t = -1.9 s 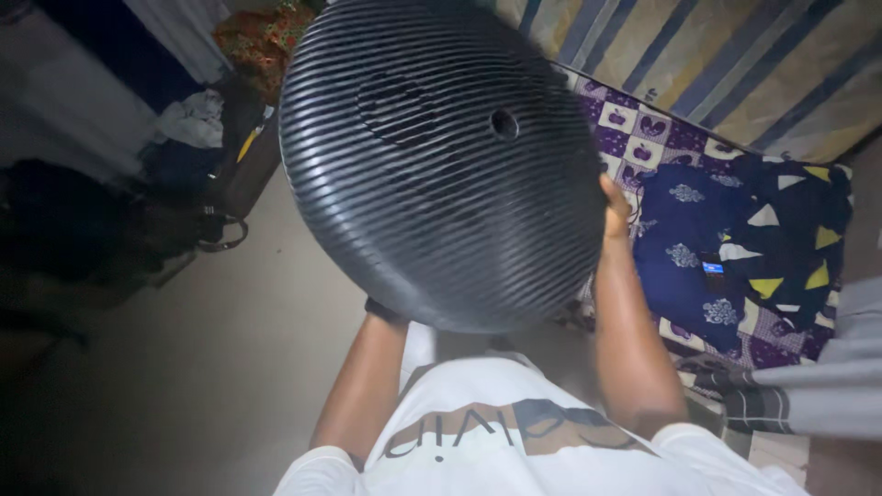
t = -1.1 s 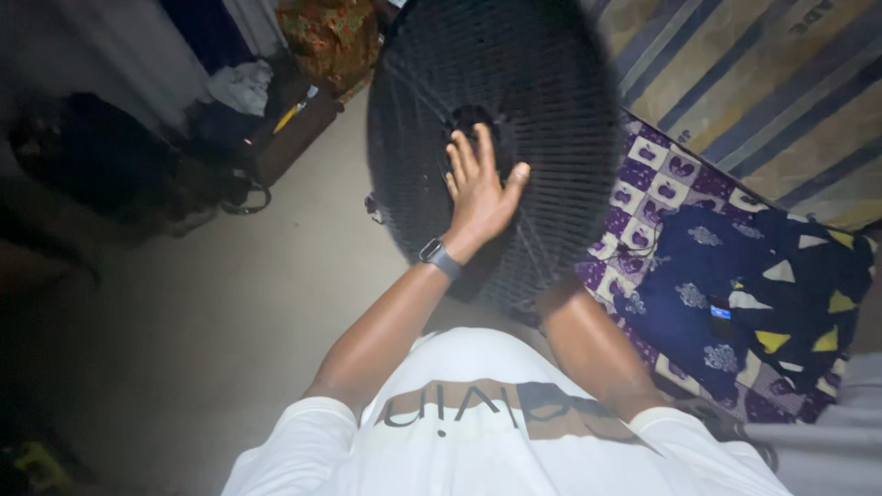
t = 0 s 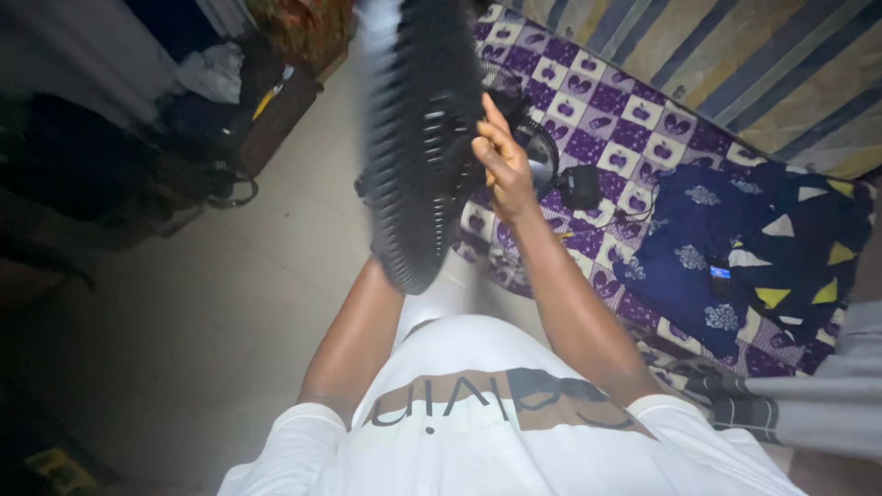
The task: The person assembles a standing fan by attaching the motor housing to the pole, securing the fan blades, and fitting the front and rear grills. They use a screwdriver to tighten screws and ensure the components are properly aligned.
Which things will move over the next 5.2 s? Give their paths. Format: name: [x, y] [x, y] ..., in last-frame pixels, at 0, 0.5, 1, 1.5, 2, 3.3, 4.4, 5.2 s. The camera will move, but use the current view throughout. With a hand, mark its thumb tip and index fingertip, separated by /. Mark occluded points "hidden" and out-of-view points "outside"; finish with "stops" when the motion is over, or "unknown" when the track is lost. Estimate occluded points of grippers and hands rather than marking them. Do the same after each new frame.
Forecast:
round black ribbed fan base: [420, 138] [368, 190] [316, 193] [305, 125] [330, 83] [417, 123] [445, 152] [440, 107]
black fan pole: hidden hidden [455, 126] [455, 126] [455, 126] [455, 126] [459, 93] [402, 51]
metal bolt with round washer: hidden hidden hidden hidden hidden hidden [500, 80] [464, 21]
left hand: [428, 138]/[442, 115] [346, 194]/[375, 171] [329, 182]/[348, 165] [304, 122]/[329, 119] [326, 70]/[347, 74] [367, 114]/[376, 116] [413, 173]/[415, 162] [439, 49]/[448, 41]
right hand: [479, 142]/[472, 122] [466, 163]/[473, 137] [414, 186]/[411, 168] [396, 138]/[399, 129] [425, 95]/[427, 112] [469, 152]/[472, 155] [448, 163]/[447, 168] [411, 161]/[426, 159]

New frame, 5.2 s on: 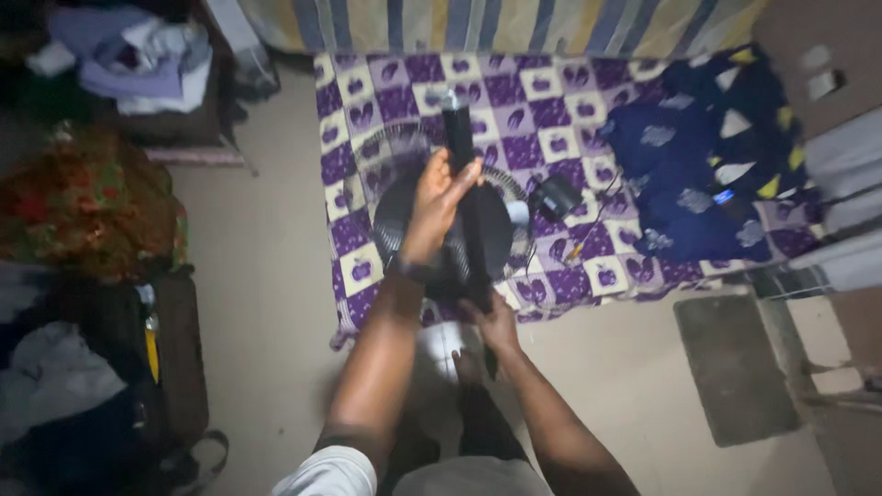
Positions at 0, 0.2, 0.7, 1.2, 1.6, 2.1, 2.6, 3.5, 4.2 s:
black fan pole: [471, 231] [464, 243] [530, 331] [619, 364] [641, 346] [712, 311] [708, 317] [696, 293] [677, 293]
metal bolt with round washer: [452, 99] [479, 185] [578, 302] [675, 307] [746, 310] [791, 327] [818, 366] [800, 335] [792, 349]
left hand: [470, 169]/[462, 145] [518, 188]/[504, 170] [603, 317]/[590, 307] [735, 366]/[765, 351] [754, 316]/[746, 295] [812, 355]/[804, 323] [830, 358]/[833, 320] [807, 345]/[796, 302] [807, 348]/[778, 302]
right hand: [468, 301]/[479, 285] [500, 274]/[502, 253] [588, 340]/[591, 310] [737, 351]/[721, 328] [760, 347]/[772, 321] [821, 318]/[814, 306] [836, 402]/[827, 369] [865, 350]/[835, 327] [875, 408]/[814, 374]

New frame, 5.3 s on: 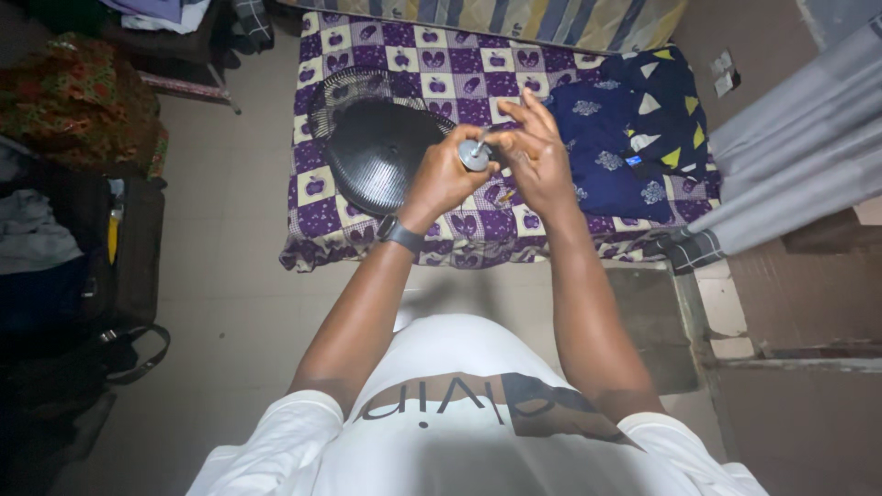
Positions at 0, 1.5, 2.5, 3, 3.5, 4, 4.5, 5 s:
metal bolt with round washer: [475, 153] [472, 159] [475, 167] [471, 159] [472, 163] [473, 166] [477, 172] [469, 168]
right hand: [496, 145]/[486, 139] [500, 153]/[487, 153] [484, 156]/[469, 147] [472, 181]/[469, 167] [485, 156]/[486, 149] [495, 177]/[479, 165] [496, 171]/[490, 156] [469, 172]/[473, 154]

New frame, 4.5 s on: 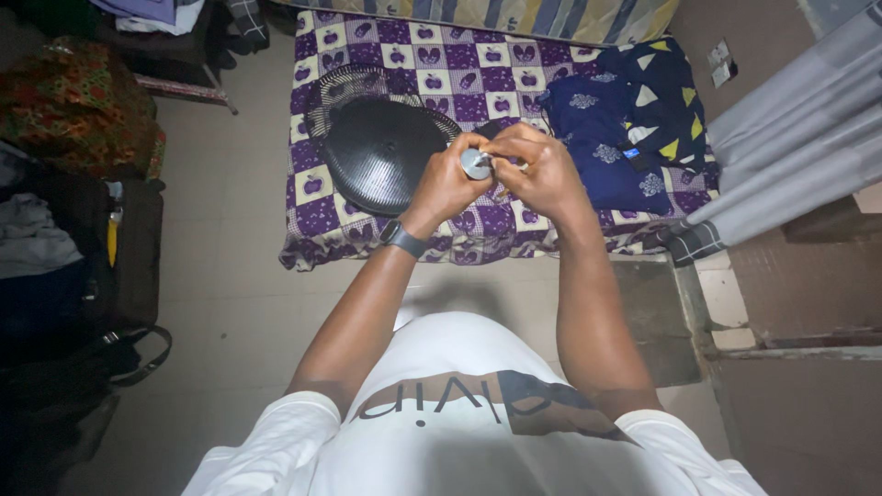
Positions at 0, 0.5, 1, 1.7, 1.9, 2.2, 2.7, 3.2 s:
black fan pole: [470, 179] [466, 178] [470, 178] [477, 186] [488, 193] [507, 220] [503, 245] [439, 247]
metal bolt with round washer: [477, 163] [469, 159] [476, 160] [485, 170] [498, 177] [520, 204] [523, 231] [477, 215]
left hand: [492, 171]/[485, 144] [496, 173]/[486, 142] [489, 174]/[484, 143] [505, 183]/[495, 170] [517, 190]/[506, 178] [537, 215]/[529, 201] [535, 247]/[521, 233] [480, 236]/[466, 226]
right hand: [496, 162]/[490, 147] [469, 162]/[472, 145] [485, 165]/[483, 152] [509, 178]/[494, 164] [514, 188]/[506, 172] [534, 215]/[531, 198] [534, 221]/[527, 220] [482, 214]/[474, 211]

